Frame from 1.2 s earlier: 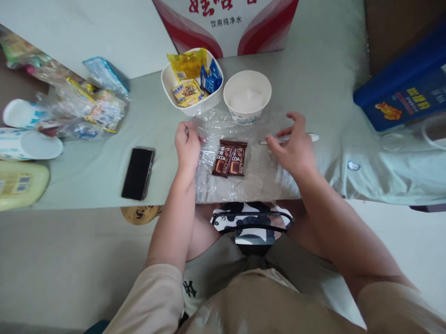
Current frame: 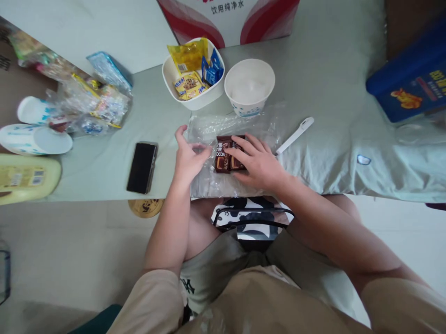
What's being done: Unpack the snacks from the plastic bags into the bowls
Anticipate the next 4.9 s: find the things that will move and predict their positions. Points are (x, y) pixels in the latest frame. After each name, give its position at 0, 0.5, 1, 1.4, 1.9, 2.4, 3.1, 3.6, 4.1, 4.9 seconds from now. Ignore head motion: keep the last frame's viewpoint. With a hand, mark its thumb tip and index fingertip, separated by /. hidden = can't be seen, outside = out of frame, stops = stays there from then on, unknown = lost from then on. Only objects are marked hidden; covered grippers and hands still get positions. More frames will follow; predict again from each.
brown chocolate packets: (229, 154) (240, 153) (256, 140) (255, 137) (247, 147) (283, 140) (190, 53) (191, 65) (196, 71) (196, 71)
clear plastic wrap: (209, 172) (216, 163) (227, 163) (232, 164) (233, 157) (238, 159) (233, 165) (233, 168) (233, 149) (254, 154)
left hand: (212, 148)/(192, 131) (219, 134)/(212, 128) (219, 136)/(213, 131) (226, 128)/(219, 135) (236, 137)/(225, 135) (217, 139)/(212, 132) (223, 140)/(227, 128) (226, 139)/(228, 128) (216, 148)/(218, 132) (224, 130)/(214, 123)
right hand: (236, 172)/(224, 151) (232, 170)/(229, 138) (248, 148)/(250, 131) (248, 145)/(256, 135) (247, 159)/(242, 139) (277, 155)/(281, 132) (194, 65)/(190, 38) (180, 73)/(190, 53) (269, 143)/(280, 111) (295, 117)/(292, 130)

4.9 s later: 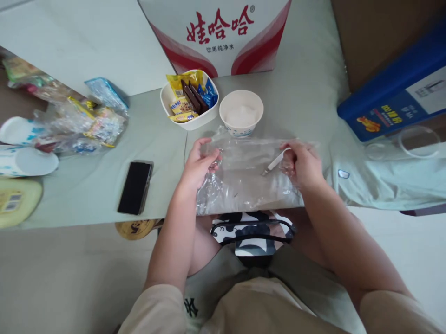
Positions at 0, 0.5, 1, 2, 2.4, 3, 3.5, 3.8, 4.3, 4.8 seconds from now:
clear plastic wrap: (249, 172) (244, 161) (244, 155) (243, 160) (241, 162) (243, 161) (239, 167) (260, 201) (273, 231) (253, 171)
left hand: (221, 150)/(211, 143) (202, 139)/(192, 140) (210, 158)/(205, 152) (203, 149)/(206, 148) (195, 145)/(199, 155) (207, 150)/(196, 142) (203, 149)/(197, 149) (220, 160)/(216, 160) (248, 178)/(244, 173) (230, 149)/(250, 147)
right hand: (284, 140)/(283, 150) (292, 142)/(301, 127) (290, 151)/(287, 136) (292, 145)/(292, 147) (291, 144)/(294, 149) (289, 144)/(297, 132) (295, 158)/(274, 149) (274, 148)/(265, 153) (237, 191)/(235, 176) (254, 147)/(265, 153)

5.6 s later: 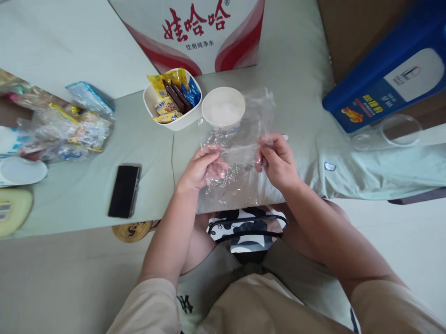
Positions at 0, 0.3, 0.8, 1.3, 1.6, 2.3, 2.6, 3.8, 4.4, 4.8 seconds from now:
clear plastic wrap: (240, 153) (243, 163) (236, 161) (230, 151) (227, 149) (235, 164) (237, 155) (241, 145) (245, 138) (239, 150)
left hand: (222, 152)/(222, 151) (212, 144)/(218, 157) (220, 158)/(215, 145) (222, 145)/(204, 127) (214, 140)/(198, 129) (224, 152)/(213, 136) (226, 156)/(226, 145) (227, 151)/(220, 154) (215, 147)/(209, 150) (229, 156)/(224, 146)
right hand: (257, 143)/(258, 144) (260, 150)/(258, 156) (245, 158)/(255, 133) (261, 145)/(266, 133) (254, 158)/(251, 162) (244, 160)/(246, 146) (251, 152)/(255, 155) (248, 153)/(256, 156) (251, 146)/(263, 151) (248, 153)/(257, 158)

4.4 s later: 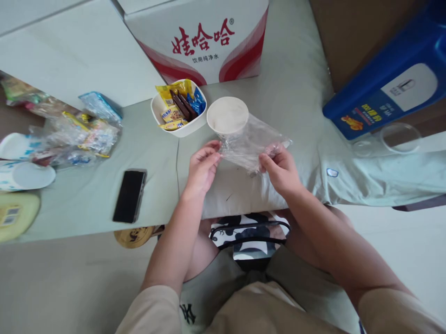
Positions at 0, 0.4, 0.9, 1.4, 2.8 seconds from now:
clear plastic wrap: (249, 145) (243, 156) (239, 166) (240, 164) (245, 166)
left hand: (220, 153)/(213, 156) (233, 161)/(228, 152) (227, 156)/(224, 152) (221, 152)/(223, 159) (235, 160)/(238, 155)
right hand: (255, 152)/(266, 157) (252, 159)/(261, 164) (255, 159)/(259, 158) (254, 159)/(263, 157) (243, 167)/(249, 151)

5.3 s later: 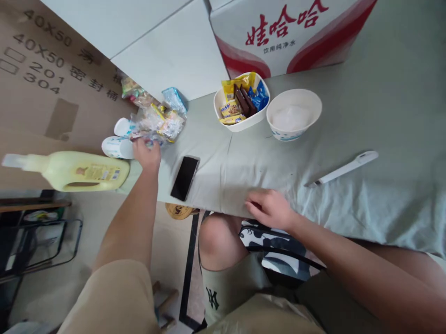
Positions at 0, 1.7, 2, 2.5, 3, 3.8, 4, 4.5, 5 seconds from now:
white utility knife: (344, 169) (328, 167) (355, 147) (339, 146) (325, 152) (303, 161) (309, 159) (322, 153) (327, 150)
yellow snack packets: (171, 126) (291, 147) (294, 170) (294, 165) (285, 150) (277, 144) (267, 141) (289, 162) (287, 164)
clear plastic wrap: (172, 124) (292, 146) (298, 170) (293, 170) (287, 149) (279, 144) (270, 140) (291, 160) (283, 160)
right hand: (244, 205)/(255, 212) (346, 168)/(332, 162) (345, 162)/(342, 161) (305, 166)/(322, 162) unknown

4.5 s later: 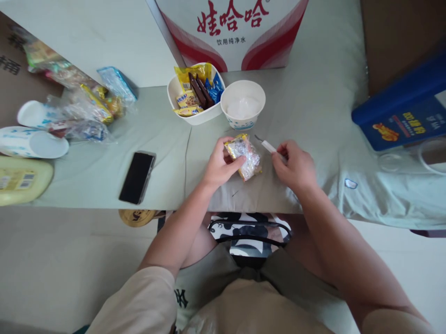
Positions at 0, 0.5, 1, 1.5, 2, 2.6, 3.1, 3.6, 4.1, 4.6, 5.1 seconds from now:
white utility knife: (270, 148) (274, 145) (288, 155) stops
yellow snack packets: (243, 156) (243, 158) (242, 160) (243, 156) (249, 151) (251, 154) (256, 163) (256, 161) (256, 161) (253, 159) (266, 161)
clear plastic wrap: (243, 154) (239, 154) (238, 158) (241, 154) (238, 150) (244, 153) (243, 168) (248, 172) (249, 175) (244, 178) (236, 172)
left hand: (247, 158)/(234, 141) (242, 161)/(236, 139) (226, 148)/(228, 148) (216, 147)/(220, 149) (224, 148)/(225, 140) (218, 155)/(219, 157) (221, 159)/(210, 175) (226, 168)/(222, 141) (225, 154)/(218, 148) (233, 159)/(228, 165) (224, 168)/(216, 172)
right hand: (273, 154)/(277, 154) (278, 154)/(276, 153) (255, 173)/(245, 160) (274, 163)/(265, 160) (274, 158)/(271, 147) (276, 162)/(272, 165) (277, 177)/(275, 177) (281, 171)/(286, 181) (256, 190)/(252, 190) (254, 175)/(247, 157) (250, 176)/(251, 153)

